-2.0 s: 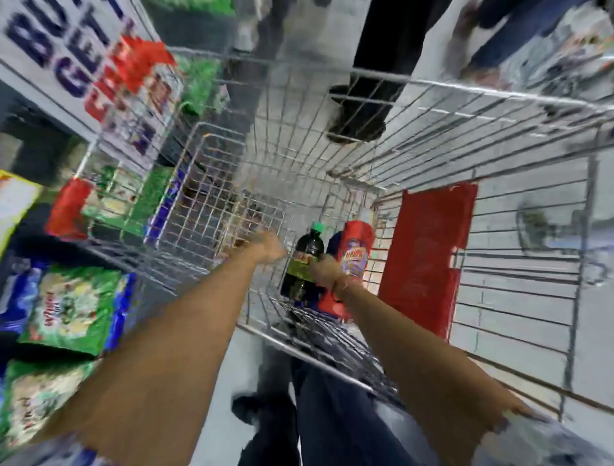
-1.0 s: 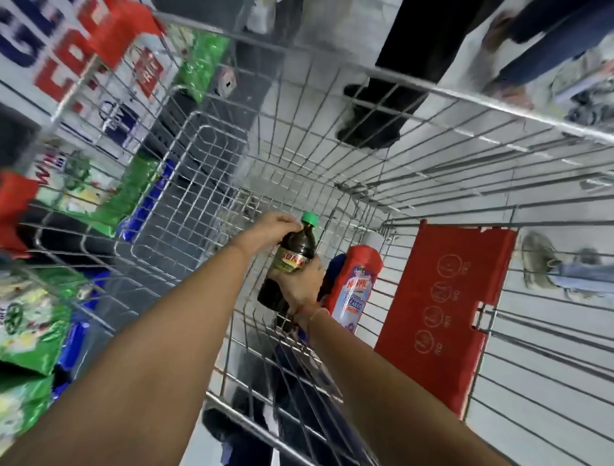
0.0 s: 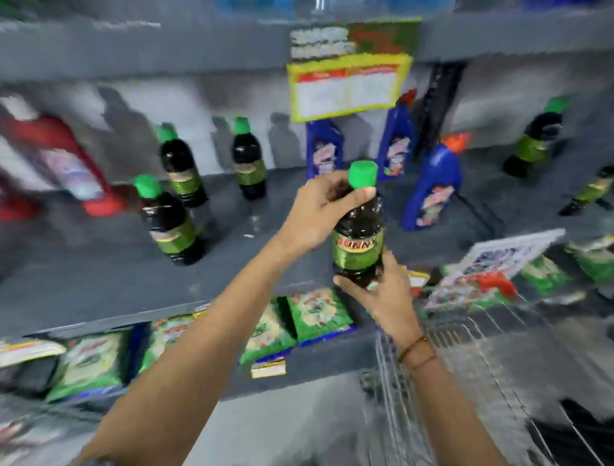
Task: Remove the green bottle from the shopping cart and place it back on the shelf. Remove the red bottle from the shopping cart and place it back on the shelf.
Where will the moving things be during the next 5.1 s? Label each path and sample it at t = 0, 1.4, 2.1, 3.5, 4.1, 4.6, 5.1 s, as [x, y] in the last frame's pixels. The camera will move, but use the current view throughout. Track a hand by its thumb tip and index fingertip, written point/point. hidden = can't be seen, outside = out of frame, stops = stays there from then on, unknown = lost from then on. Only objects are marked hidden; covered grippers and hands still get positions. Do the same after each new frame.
dark Sunny bottle with green cap: [358, 229] [248, 220] stops
red Harpic bottle with white cap: outside outside outside [415, 240] [90, 212] [27, 233] [21, 222]
left hand: [369, 194]/[372, 188] [388, 301]/[385, 292] outside [396, 271]/[399, 249] [79, 262]/[78, 232] [20, 264]/[16, 240] [22, 261]/[14, 240]
right hand: [334, 276]/[360, 255] [466, 363]/[473, 359] outside [395, 298]/[421, 268] [93, 274]/[111, 228] [22, 276]/[56, 236] [38, 270]/[65, 232]

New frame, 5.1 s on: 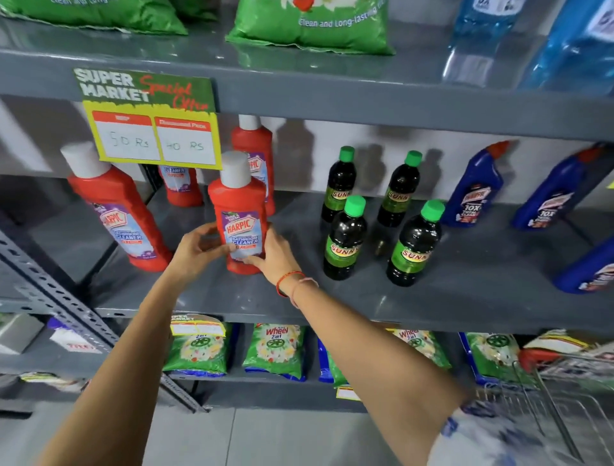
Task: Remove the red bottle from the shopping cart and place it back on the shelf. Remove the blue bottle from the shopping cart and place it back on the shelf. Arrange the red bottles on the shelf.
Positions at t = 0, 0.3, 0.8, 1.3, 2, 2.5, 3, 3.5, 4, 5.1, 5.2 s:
red Harpic bottle with white cap: [239, 216] [249, 226] [249, 226] [249, 226] [249, 226] [249, 226] [249, 226] [249, 226] [249, 226] [244, 222] [242, 220]
blue Harpic bottle with orange cap: outside outside outside outside outside outside [540, 257] [491, 253] [499, 262] stops
red Harpic bottle with white cap: [117, 209] [117, 209] [117, 209] [117, 209] [117, 209] [117, 209] [117, 209] [117, 209] [117, 209] [129, 215] [129, 214]
left hand: [234, 250]/[235, 231] [254, 293]/[253, 286] [601, 429]/[595, 419] outside outside outside [569, 292]/[558, 261] [508, 281]/[497, 253] [405, 277]/[406, 262] [177, 263]/[133, 253] [176, 262]/[133, 253]
right hand: [241, 260]/[260, 229] [323, 289]/[329, 269] outside outside outside outside [563, 302]/[577, 273] [497, 285]/[514, 259] [456, 283]/[462, 277] [234, 271]/[250, 249] [233, 270]/[249, 248]

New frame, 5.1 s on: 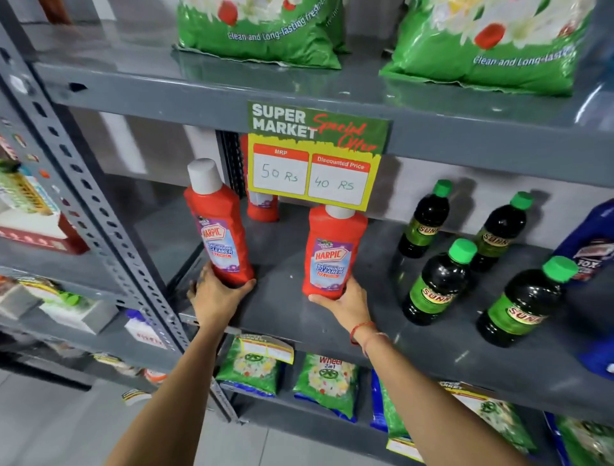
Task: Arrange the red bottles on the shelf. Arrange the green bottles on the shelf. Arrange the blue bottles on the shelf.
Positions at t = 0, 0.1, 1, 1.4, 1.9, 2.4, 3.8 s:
dark Sunny bottle with green cap: [523, 304] [523, 304] [523, 304] [521, 301] [521, 300] [519, 301] [504, 299]
blue Harpic bottle with orange cap: [601, 356] [601, 356] [601, 356] [601, 356] [601, 356] [601, 356] [613, 315]
red Harpic bottle with white cap: [219, 227] [219, 226] [229, 244] [229, 244] [229, 244] [229, 244] hidden
dark Sunny bottle with green cap: [438, 283] [438, 283] [438, 283] [436, 283] [434, 280] [433, 283] [452, 288]
left hand: [255, 280]/[216, 264] [255, 279]/[216, 263] [360, 334]/[341, 316] [455, 324]/[416, 288] [446, 320]/[417, 293] [439, 326]/[408, 293] outside/[612, 346]
right hand: [310, 297]/[327, 275] [309, 296]/[326, 275] [450, 338]/[465, 335] [480, 334]/[518, 319] [489, 334]/[513, 321] [492, 341]/[516, 319] outside

